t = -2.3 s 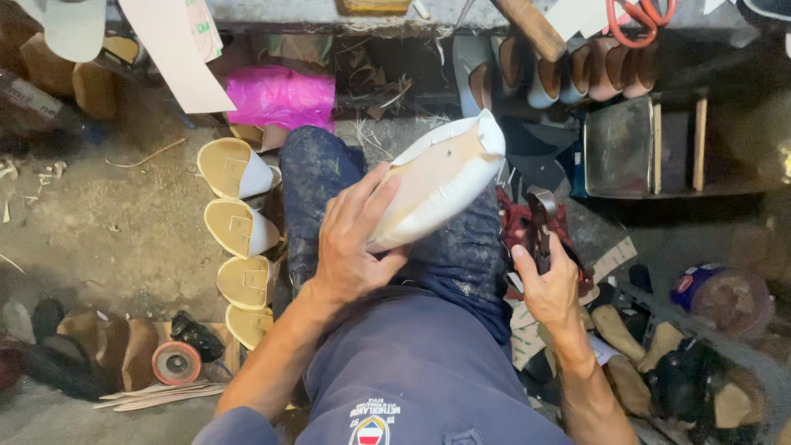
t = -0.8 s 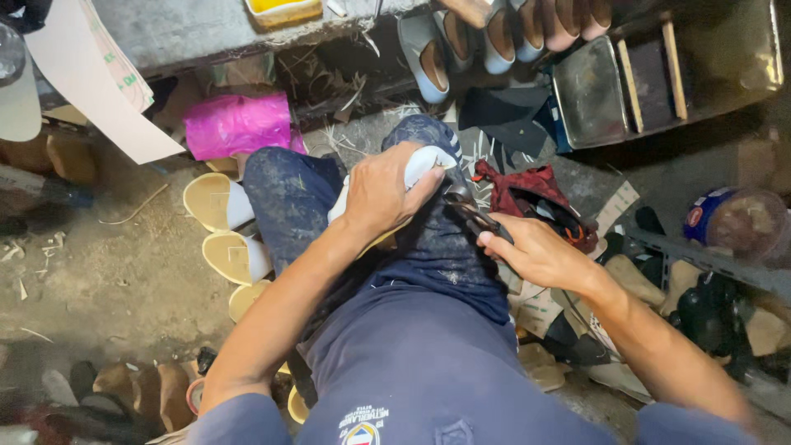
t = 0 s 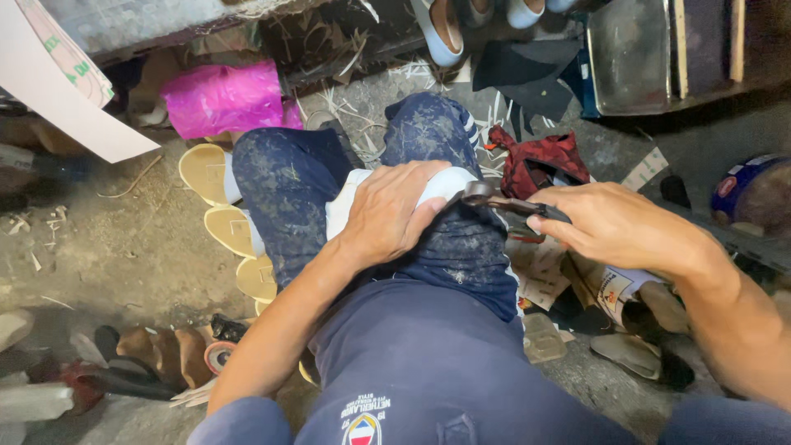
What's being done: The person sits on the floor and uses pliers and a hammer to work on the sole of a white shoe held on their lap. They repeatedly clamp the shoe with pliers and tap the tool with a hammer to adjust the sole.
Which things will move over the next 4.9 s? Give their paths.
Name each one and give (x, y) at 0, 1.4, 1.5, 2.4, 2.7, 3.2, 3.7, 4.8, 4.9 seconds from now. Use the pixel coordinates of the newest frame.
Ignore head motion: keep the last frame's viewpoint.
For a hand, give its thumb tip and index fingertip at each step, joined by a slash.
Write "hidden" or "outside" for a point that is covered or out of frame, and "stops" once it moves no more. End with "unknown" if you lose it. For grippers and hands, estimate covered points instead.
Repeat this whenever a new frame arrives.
white strap shoe: (395, 204) (391, 193) (395, 191) (397, 213) (390, 199) (382, 195) (391, 206) (373, 227) (365, 225)
black-handled metal pliers: (509, 205) (471, 218) (465, 204) (505, 260) (484, 237) (472, 235) (497, 266) (485, 305) (482, 297)
left hand: (440, 200)/(446, 169) (411, 167)/(408, 165) (414, 168)/(411, 168) (440, 232)/(447, 187) (432, 215)/(439, 169) (424, 210)/(427, 164) (440, 238)/(449, 187) (410, 255)/(390, 228) (383, 259)/(413, 232)
right hand: (533, 222)/(545, 226) (470, 235)/(456, 238) (469, 222)/(445, 221) (510, 279)/(508, 308) (485, 260)/(482, 280) (470, 254)/(454, 239) (496, 289)/(504, 310) (488, 306)/(482, 278) (484, 298)/(479, 274)

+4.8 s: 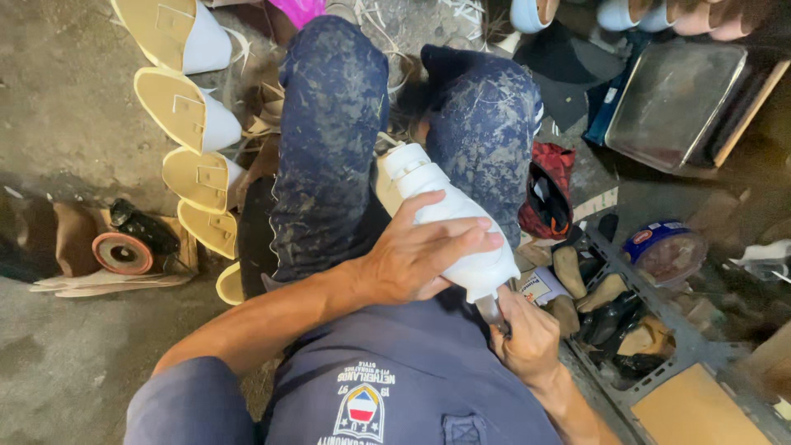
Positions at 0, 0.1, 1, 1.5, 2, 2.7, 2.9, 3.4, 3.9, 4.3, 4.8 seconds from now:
white strap shoe: (442, 219) (446, 219) (471, 159) (469, 144) (455, 187) (457, 187) (452, 186) (457, 181) (407, 181) (413, 173) (418, 171)
black-handled metal pliers: (493, 314) (500, 309) (547, 232) (526, 213) (521, 253) (559, 249) (568, 230) (577, 206) (572, 230) (548, 242) (523, 220)
left hand: (468, 261)/(478, 235) (464, 270)/(502, 248) (499, 189)/(546, 143) (495, 176)/(537, 126) (487, 236)/(524, 169) (541, 186)/(536, 158) (545, 164)/(527, 148) (523, 183)/(533, 140) (519, 248)/(581, 231) (396, 214)/(392, 178) (387, 144)/(438, 121)
right hand: (496, 316)/(499, 287) (501, 312)/(503, 286) (539, 257)/(531, 277) (515, 229)/(507, 229) (517, 268)/(516, 276) (548, 273)/(534, 277) (555, 255)/(587, 207) (562, 232)/(610, 203) (556, 237)/(557, 211) (542, 238)/(538, 223) (506, 227)/(518, 198)

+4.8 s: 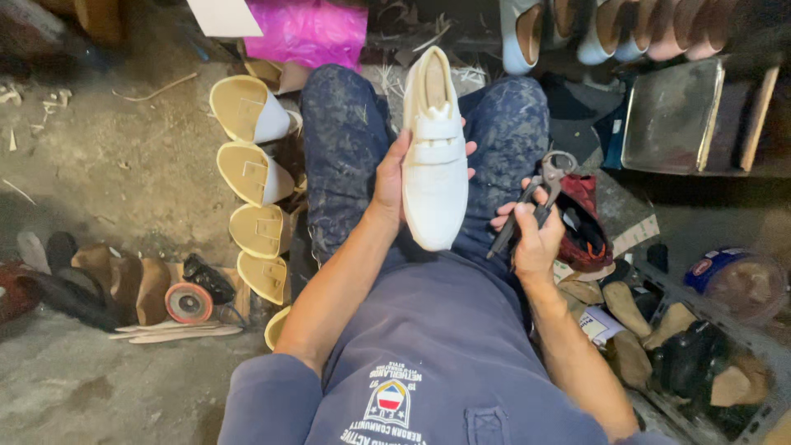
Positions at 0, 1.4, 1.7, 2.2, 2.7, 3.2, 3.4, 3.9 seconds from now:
white strap shoe: (434, 155) (440, 152) (448, 151) (429, 148) (459, 137) (470, 143) (462, 148) (449, 151)
black-handled metal pliers: (535, 200) (545, 194) (543, 206) (553, 191) (562, 162) (565, 170) (555, 174) (532, 199)
left hand: (407, 131)/(446, 115) (416, 130)/(452, 125) (426, 189)/(371, 124) (487, 166)/(498, 110) (512, 136)/(515, 111) (519, 148)/(528, 117) (509, 148)/(517, 122) (507, 155)/(514, 129)
right hand: (520, 206)/(528, 184) (537, 198)/(538, 179) (516, 218)/(515, 213) (545, 215)/(535, 196) (568, 189)/(535, 193) (623, 201)/(596, 185) (576, 204)/(572, 172) (549, 236)/(556, 215)

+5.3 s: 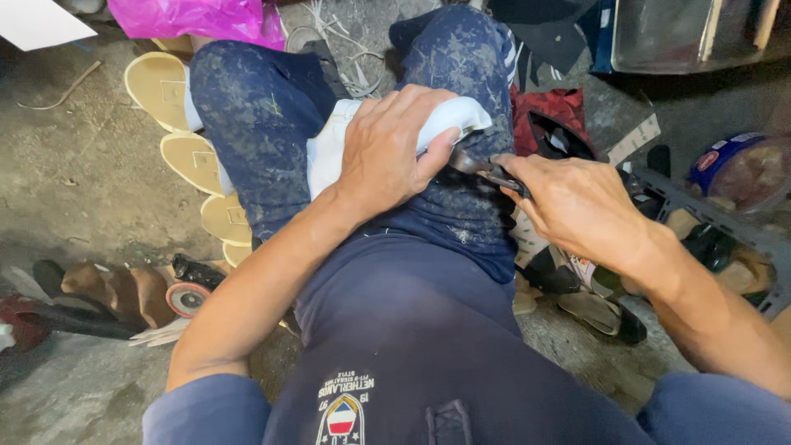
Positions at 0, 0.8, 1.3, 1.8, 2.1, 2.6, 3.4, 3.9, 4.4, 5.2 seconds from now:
white strap shoe: (389, 142) (400, 130) (380, 153) (367, 147) (374, 145) (377, 151) (377, 136) (376, 139) (376, 125) (370, 139)
black-handled metal pliers: (497, 174) (497, 182) (462, 235) stops
wooden-handled hammer: hidden hidden hidden hidden (591, 100) (562, 122) (604, 76) (548, 156) (533, 126) (614, 130)
left hand: (456, 136)/(455, 99) (463, 141)/(471, 102) (476, 139)/(461, 106) (459, 126)/(439, 72) (469, 129)/(436, 53) (460, 131)/(434, 44) (462, 117)/(436, 23) (448, 138)/(444, 14) (439, 158)/(413, 50) (431, 160)/(406, 69)
right hand: (512, 195)/(504, 172) (509, 200)/(514, 196) (488, 242)/(479, 210) unknown

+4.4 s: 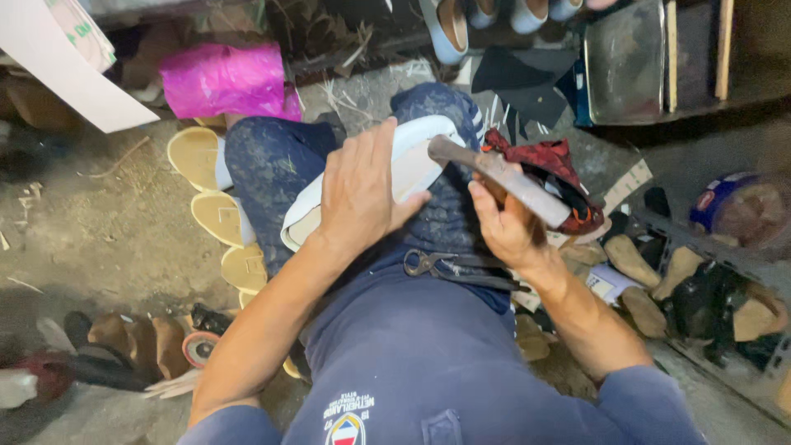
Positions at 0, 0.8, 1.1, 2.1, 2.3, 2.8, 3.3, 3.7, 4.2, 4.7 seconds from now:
white strap shoe: (371, 183) (369, 194) (372, 195) (368, 205) (361, 192) (357, 208) (356, 209) (360, 204) (377, 239) (358, 182)
wooden-handled hammer: (501, 179) (563, 179) (585, 198) (477, 204) (576, 205) (534, 218) (486, 224) (540, 189) (567, 180) (538, 177)
left hand: (426, 208)/(398, 126) (420, 210)/(394, 140) (426, 212)/(402, 141) (420, 214)/(393, 147) (417, 208)/(402, 145) (438, 198)/(394, 183) (437, 203)/(397, 189) (440, 202)/(400, 184) (376, 270)/(363, 242) (383, 212)/(347, 182)
right hand: (474, 191)/(484, 184) (488, 204)/(493, 193) (507, 199)/(504, 230) (474, 206)/(484, 205) (535, 210)/(529, 231) (505, 219)/(498, 225) (457, 223)/(471, 217) (502, 202)/(499, 223) (550, 191)/(538, 193) (506, 187)/(504, 181)

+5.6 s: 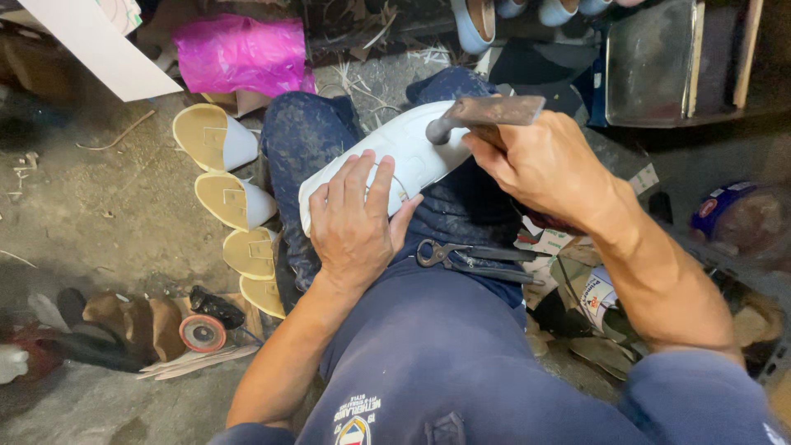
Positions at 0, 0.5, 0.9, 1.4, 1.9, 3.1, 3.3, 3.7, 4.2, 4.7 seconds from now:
white strap shoe: (389, 164) (394, 155) (396, 159) (393, 159) (390, 162) (384, 160) (385, 159) (391, 168) (412, 180) (414, 205)
black-handled metal pliers: (472, 260) (472, 260) (472, 260) (472, 260) (472, 260) (472, 260) (472, 260) (472, 260) (504, 291) (504, 257)
wooden-handled hammer: (489, 119) (488, 215) (535, 192) (584, 42) hidden hidden hidden hidden outside outside
left hand: (419, 199)/(389, 162) (417, 187)/(381, 150) (420, 184)/(381, 146) (432, 257)/(417, 242) (385, 191)/(367, 153) (347, 148)/(394, 123) (348, 149)/(396, 125) (353, 156)/(404, 138) (421, 153)/(396, 103) (429, 210)/(409, 148)
right hand: (456, 141)/(486, 139) (465, 220)/(466, 205) (502, 185)/(510, 182) (560, 46)/(565, 26) unknown

